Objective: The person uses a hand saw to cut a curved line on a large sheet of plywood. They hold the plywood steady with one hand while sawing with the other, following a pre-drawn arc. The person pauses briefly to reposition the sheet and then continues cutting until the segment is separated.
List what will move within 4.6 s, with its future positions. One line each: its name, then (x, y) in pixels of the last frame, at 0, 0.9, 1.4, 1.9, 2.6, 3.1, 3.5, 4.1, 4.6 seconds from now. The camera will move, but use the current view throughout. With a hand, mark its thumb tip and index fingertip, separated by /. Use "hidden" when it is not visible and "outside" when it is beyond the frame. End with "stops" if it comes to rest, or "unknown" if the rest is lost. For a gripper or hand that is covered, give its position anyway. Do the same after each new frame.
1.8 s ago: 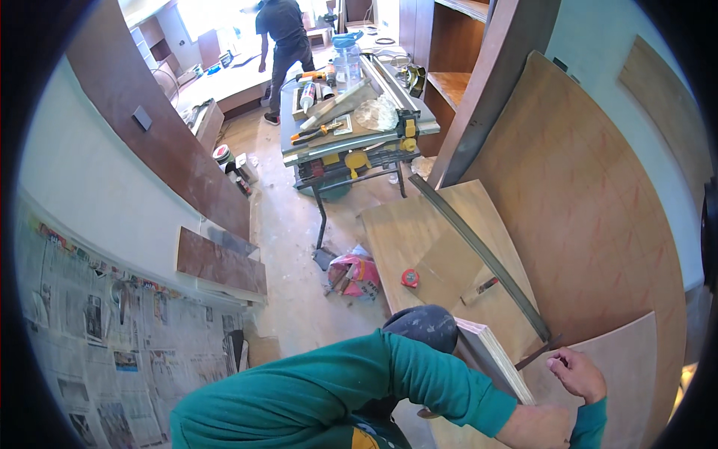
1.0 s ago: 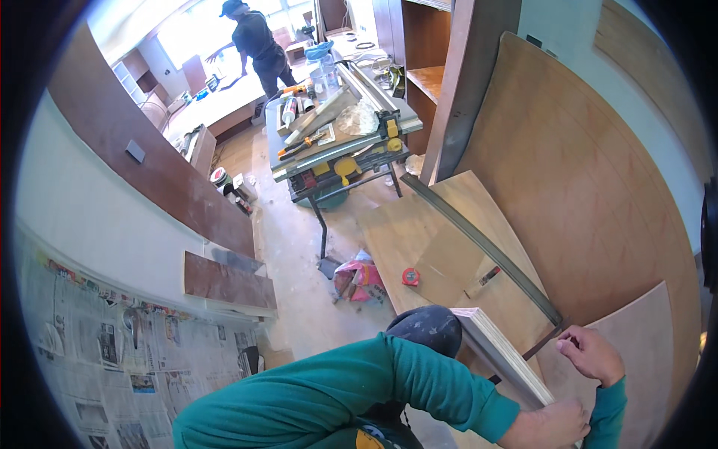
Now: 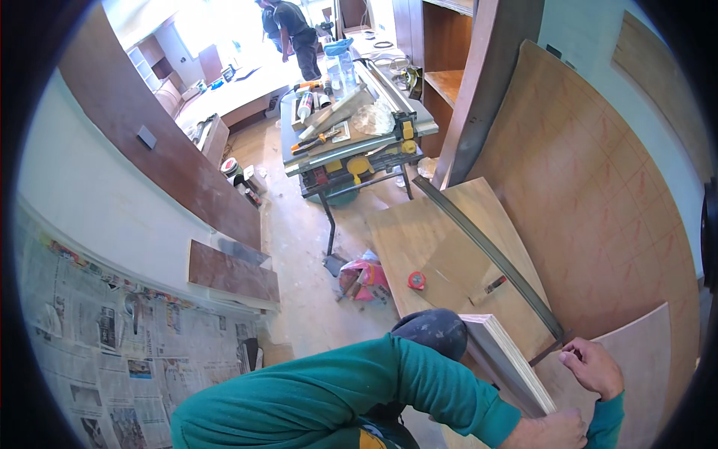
thick grey-brown plywood panel: (512, 375) (517, 375) (556, 409) (549, 407) (557, 369) stops
hand saw with wooden handle: (534, 360) (534, 360) (534, 360) (479, 393) (466, 432) (463, 442) (491, 404) stops
left hand: outside/(570, 446) (556, 437)/(569, 429) (585, 413)/(589, 397) (581, 394)/(597, 380) (601, 350)/(619, 330) (603, 345)/(624, 326) (611, 344)/(633, 324) (616, 336)/(636, 319) (621, 332)/(634, 324)
right hand: (564, 357)/(569, 356) (641, 319)/(646, 306) (475, 443)/(483, 445) (449, 397)/(457, 399) (412, 438)/(418, 440) (406, 448)/outside (464, 407)/(466, 410) (463, 409)/(466, 412) (457, 411)/(458, 415)

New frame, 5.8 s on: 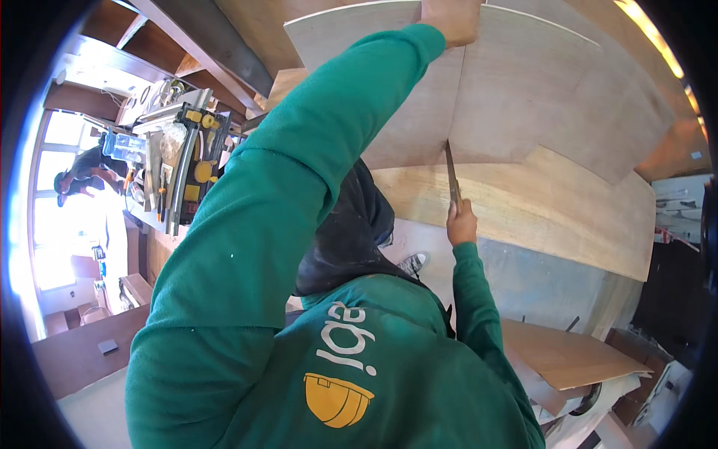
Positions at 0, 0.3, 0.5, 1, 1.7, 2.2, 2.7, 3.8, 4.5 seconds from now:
hand saw with wooden handle: (452, 174) (460, 220) (456, 203) (463, 224) (455, 204) (461, 222) (461, 219) (454, 189) (457, 214)
right hand: (453, 203)/(459, 206) (466, 275)/(472, 275) (462, 247)/(467, 249) (472, 282)/(476, 283) (459, 247)/(465, 249) (468, 274)/(472, 279) (468, 268)/(473, 273) (460, 222)/(467, 227) (464, 266)/(470, 272)

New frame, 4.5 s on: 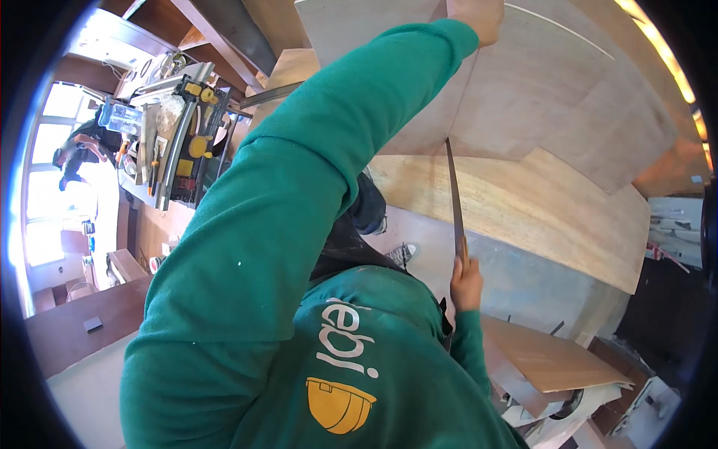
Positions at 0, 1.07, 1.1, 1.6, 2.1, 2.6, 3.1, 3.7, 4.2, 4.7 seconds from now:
thick grey-brown plywood panel: (463, 79) (463, 79) (464, 79) (464, 78) (469, 77) (469, 80) (467, 83) (462, 136) (458, 133) (466, 101)
hand saw with wooden handle: (457, 207) (455, 185) (456, 195) (454, 168) (455, 172) (457, 191) (458, 219) (444, 236) (450, 227) (451, 218)
left hand: (489, 13)/outside (492, 15)/outside (490, 15)/outside (491, 6)/outside (494, 7)/outside (489, 10)/outside (489, 15)/outside (512, 143)/(517, 127) (526, 133)/(537, 117) (494, 22)/(487, 4)
right hand: (458, 260)/(463, 266) (456, 227)/(463, 234) (456, 237)/(463, 244) (453, 195)/(461, 201) (453, 200)/(460, 207) (455, 233)/(462, 238) (459, 277)/(463, 283) (438, 240)/(446, 240) (443, 252)/(451, 253) (444, 267)/(451, 264)

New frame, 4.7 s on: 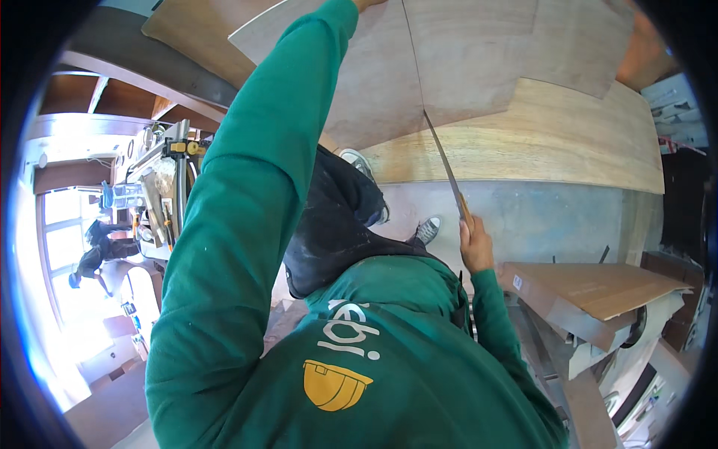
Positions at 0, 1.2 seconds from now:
hand saw with wooden handle: (450, 173) (442, 154)
right hand: (462, 223)/(468, 217) (451, 196)/(459, 197)

